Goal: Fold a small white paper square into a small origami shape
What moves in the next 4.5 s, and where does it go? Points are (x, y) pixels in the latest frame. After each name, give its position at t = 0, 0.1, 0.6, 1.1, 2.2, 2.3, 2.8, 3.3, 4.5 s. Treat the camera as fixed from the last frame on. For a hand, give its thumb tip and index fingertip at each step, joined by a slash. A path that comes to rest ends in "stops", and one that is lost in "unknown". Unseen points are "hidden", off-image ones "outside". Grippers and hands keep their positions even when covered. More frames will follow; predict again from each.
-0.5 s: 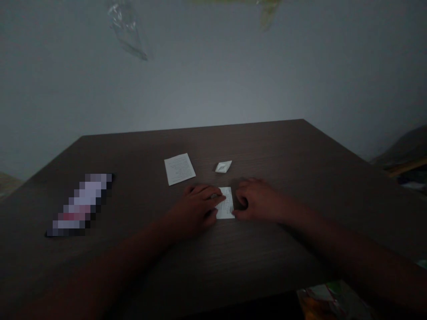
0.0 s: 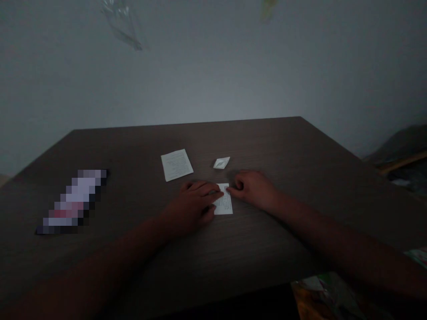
left hand: (212, 207)/(224, 197) (214, 209)/(224, 196) (215, 207)/(225, 198) (214, 207)/(225, 196) (215, 209)/(224, 195) (214, 210)/(224, 195) (216, 211)/(225, 196) (215, 209)/(222, 193) (215, 227)/(232, 219)
right hand: (231, 190)/(239, 192) (231, 197)/(239, 196) (233, 191)/(240, 192) (230, 181)/(237, 185) (236, 210)/(242, 209) (235, 211)/(242, 209) (231, 182)/(239, 188) (234, 204)/(238, 200) (228, 187)/(227, 188)

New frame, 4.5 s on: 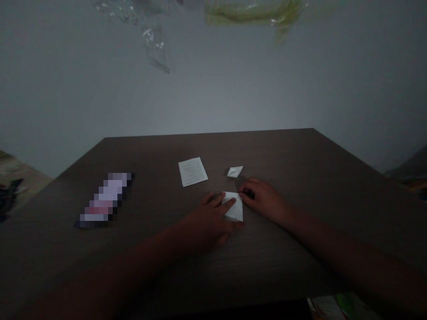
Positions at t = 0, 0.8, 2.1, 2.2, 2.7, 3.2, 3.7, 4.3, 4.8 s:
left hand: (227, 234)/(244, 228) (233, 238)/(245, 230) (222, 211)/(231, 208) (222, 210)/(230, 207) (217, 208)/(226, 207) (216, 209)/(227, 209) (214, 209)/(223, 210) (213, 207)/(224, 208) (211, 207)/(224, 207)
right hand: (240, 195)/(239, 196) (240, 200)/(244, 200) (237, 202)/(235, 208) (238, 204)/(234, 208) (236, 211)/(229, 211) (236, 214)/(226, 213) (236, 215)/(225, 214) (237, 218)/(225, 215) (236, 220)/(224, 216)

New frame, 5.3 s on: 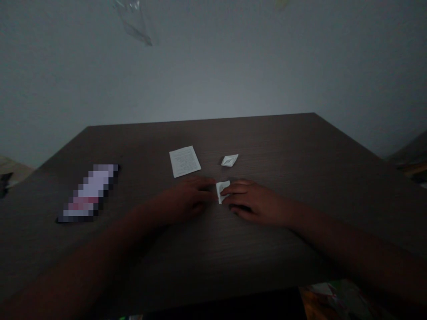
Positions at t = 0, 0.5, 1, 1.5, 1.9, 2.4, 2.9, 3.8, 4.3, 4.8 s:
left hand: (201, 203)/(218, 203) (201, 202)/(218, 204) (209, 198)/(218, 195) (213, 204)/(220, 204) (213, 203)/(220, 202) (214, 206)/(217, 208) (215, 205)/(221, 203) (212, 195)/(218, 197) (214, 197)/(220, 199) (213, 201)/(220, 202)
right hand: (230, 210)/(223, 211) (230, 210)/(222, 212) (229, 209)/(223, 211) (228, 202)/(227, 205) (231, 200)/(226, 203) (233, 199)/(224, 196) (233, 201)/(230, 204) (237, 203)/(227, 203) (242, 205)/(224, 201) (240, 202)/(231, 203)

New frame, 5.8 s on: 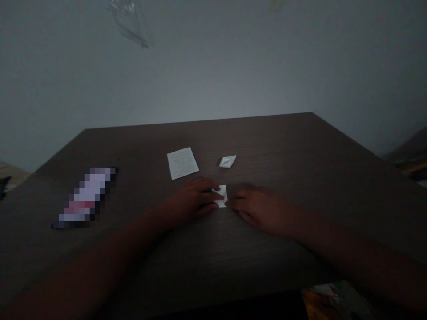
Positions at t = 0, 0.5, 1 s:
right hand: (237, 207)/(226, 209) (232, 202)/(225, 199) (228, 196)/(221, 190)

